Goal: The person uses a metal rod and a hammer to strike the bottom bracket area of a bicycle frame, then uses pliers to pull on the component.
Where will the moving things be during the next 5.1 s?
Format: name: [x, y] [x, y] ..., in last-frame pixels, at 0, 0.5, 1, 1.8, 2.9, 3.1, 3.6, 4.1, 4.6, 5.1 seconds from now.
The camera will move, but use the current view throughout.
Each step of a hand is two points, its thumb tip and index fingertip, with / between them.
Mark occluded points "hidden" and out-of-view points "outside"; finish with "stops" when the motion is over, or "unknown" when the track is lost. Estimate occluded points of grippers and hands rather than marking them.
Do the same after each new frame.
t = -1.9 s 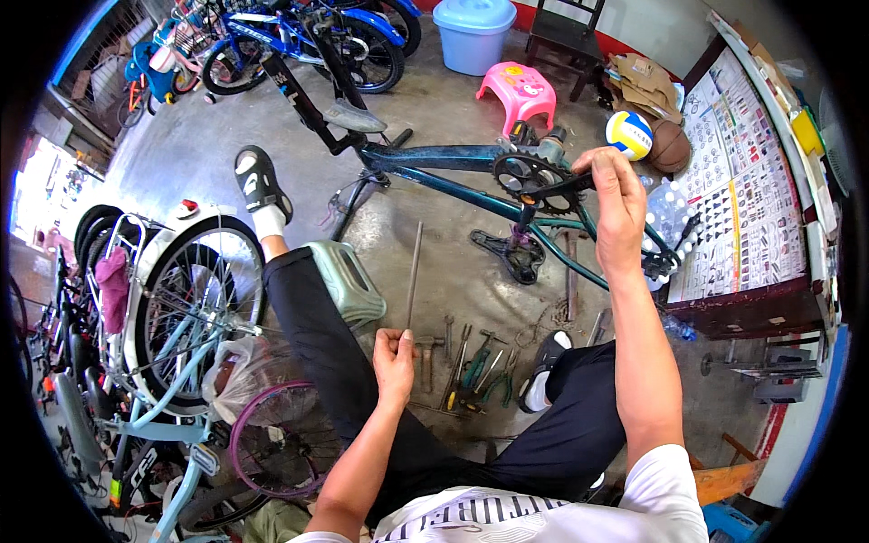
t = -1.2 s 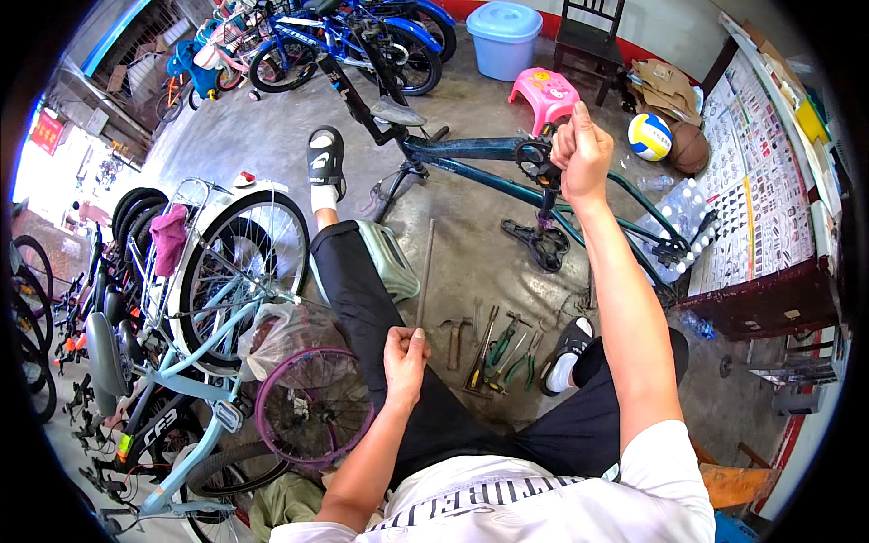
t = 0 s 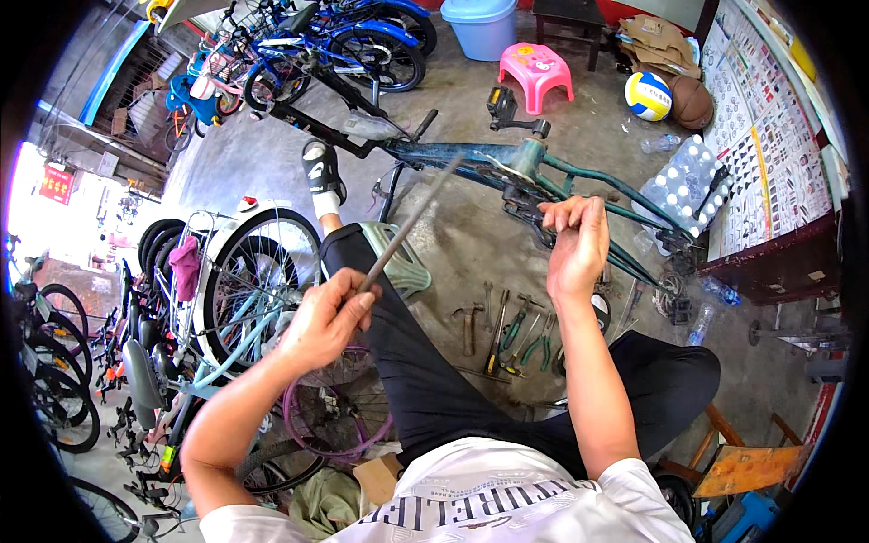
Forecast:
teal bicycle frame with crankset: [523, 166] [540, 161] [544, 188] [538, 216] [539, 207] [543, 203] [541, 205] [539, 205] [542, 202] [545, 199]
long metal rod: [407, 227] [474, 159] [484, 202] [475, 249] [493, 244] [482, 246] [499, 241] [496, 243] [497, 249] [508, 244]
left hand: [368, 295]/[369, 293] [386, 180]/[392, 168] [417, 205]/[425, 189] [396, 253]/[420, 232] [403, 254]/[451, 234] [385, 263]/[440, 235] [410, 252]/[455, 231] [408, 258]/[455, 234] stops
right hand: [600, 201]/[570, 217] [566, 222]/[548, 230] [510, 283]/[521, 279] [462, 308]/[477, 308] [471, 302]/[487, 301] [474, 297]/[490, 296] [473, 300]/[488, 299] [474, 297]/[488, 296] [477, 291]/[494, 291] [480, 283]/[496, 285]

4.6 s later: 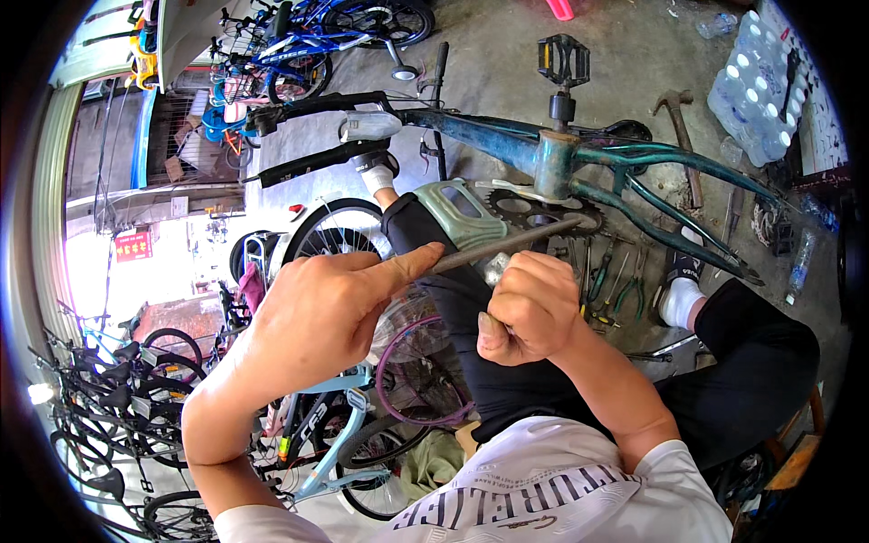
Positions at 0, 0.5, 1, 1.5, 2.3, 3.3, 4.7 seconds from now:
long metal rod: [500, 246] [515, 234] [526, 233] [496, 235] [511, 233] [524, 219] [499, 235]
left hand: [385, 291]/[432, 248] [388, 289]/[442, 242] [397, 279]/[452, 234] [371, 279]/[427, 233] [390, 275]/[442, 232] [403, 268]/[456, 223] [379, 281]/[434, 235]
right hand: [478, 309]/[500, 306] [475, 304]/[498, 301] [475, 309]/[501, 308] [476, 306]/[500, 306] [468, 308]/[496, 305] [471, 292]/[501, 291] [467, 300]/[499, 297]

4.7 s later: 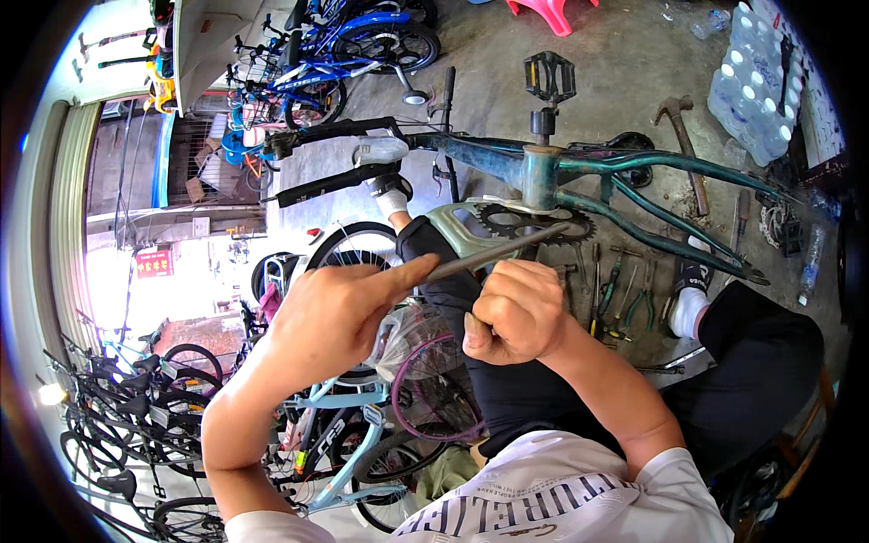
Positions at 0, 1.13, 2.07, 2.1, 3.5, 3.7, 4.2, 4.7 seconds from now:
teal bicycle frame with crankset: [540, 174] [543, 158] [532, 139] [533, 138] [533, 127] [533, 128] [532, 129] [517, 130]
long metal rod: [489, 254] [480, 178] [463, 158] [463, 160] [455, 128] [459, 134] [466, 138] [472, 145]
left hand: [381, 297]/[429, 256] [444, 273]/[451, 235] [501, 235]/[511, 219] [502, 234]/[512, 217] [506, 228]/[516, 209] [506, 229]/[517, 211] [512, 235]/[519, 215] [502, 238]/[509, 213]
right hand: [459, 314]/[489, 311] [491, 298]/[511, 289] [583, 219]/[562, 180] [584, 219]/[563, 180] [557, 213]/[536, 176] [550, 211]/[531, 173] [544, 209]/[521, 180] [558, 218]/[521, 182]

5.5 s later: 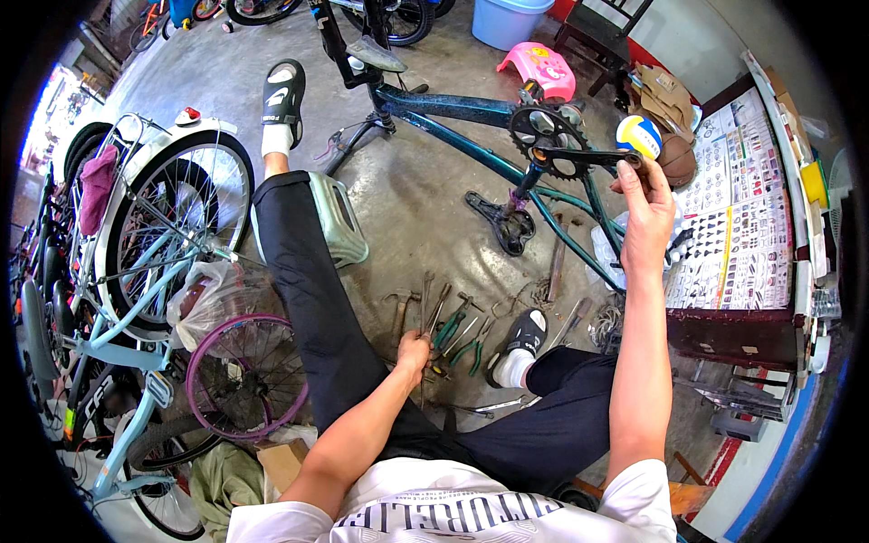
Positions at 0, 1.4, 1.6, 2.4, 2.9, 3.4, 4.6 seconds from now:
long metal rod: [434, 318] [433, 314] [435, 313] [433, 313] [408, 300] [407, 309] [433, 276]
left hand: [428, 334]/[419, 329] [427, 338]/[420, 332] [430, 337]/[426, 335] [428, 332]/[420, 329] [410, 321]/[404, 313] [395, 336]/[387, 323] [412, 263]/[407, 265]
right hand: [623, 168]/[625, 154] [628, 145]/[629, 135] [629, 146]/[632, 138] [638, 152]/[632, 149] [645, 136]/[650, 121] [646, 149]/[643, 135] [622, 183]/[622, 181]

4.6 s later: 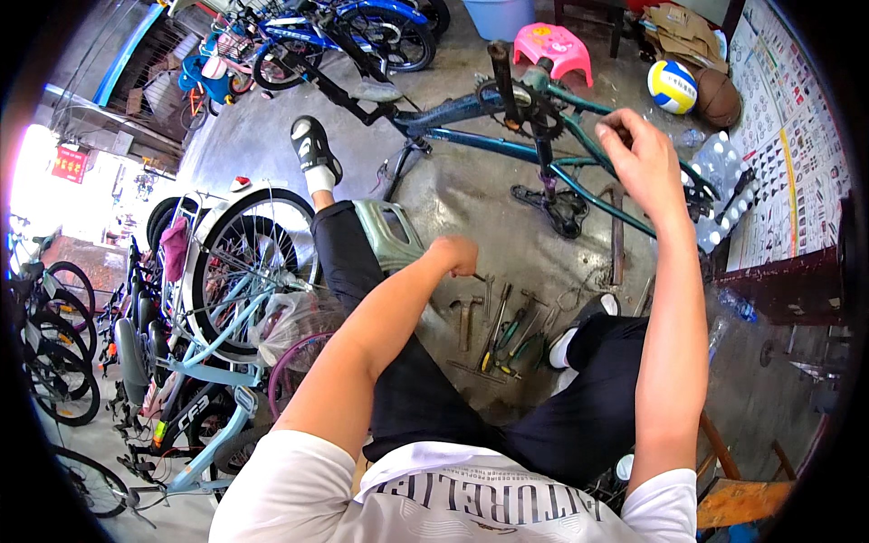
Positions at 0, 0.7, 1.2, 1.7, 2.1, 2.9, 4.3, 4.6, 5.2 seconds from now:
teal bicycle frame with crankset: [523, 115] [547, 164] [584, 197] [587, 193] [590, 190] [530, 122] [521, 110] stops
long metal rod: [474, 276] [480, 281] [484, 302] [492, 299] [492, 299] [492, 299] hidden hidden hidden
green-handled T wrench: [512, 327] [512, 327] [512, 327] [518, 318] [528, 322] [503, 358] hidden hidden hidden
left hand: [459, 267]/[456, 270] [457, 313]/[457, 306] [471, 352]/[464, 352] [515, 332]/[493, 328] [530, 341]/[504, 330] [506, 367]/[501, 371] [465, 353]/[459, 353] [451, 348]/[445, 348] [445, 345]/[439, 344]

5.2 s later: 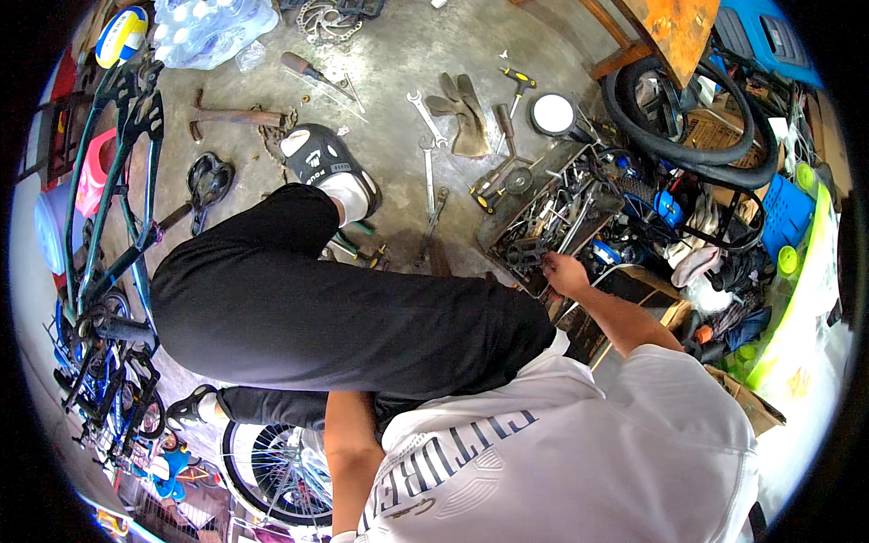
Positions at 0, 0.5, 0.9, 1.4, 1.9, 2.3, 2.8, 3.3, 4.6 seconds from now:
thin steel pin: hidden hidden hidden hidden hidden hidden [578, 203] [534, 150] [159, 404]
left hand: [337, 327]/[342, 324] [338, 329]/[341, 325] [339, 330]/[342, 325] [340, 333]/[342, 328] [340, 334]/[341, 329] [338, 334]/[338, 327] [341, 329]/[340, 321] [347, 304]/[345, 295] [245, 377]/[230, 353]
right hand: [545, 267]/[547, 263] [565, 224]/[571, 224] [548, 255]/[552, 253] [539, 256]/[544, 252] [523, 266]/[530, 265] [550, 248]/[555, 248] [573, 205]/[578, 205] [561, 126]/[551, 125] [135, 396]/[131, 385]

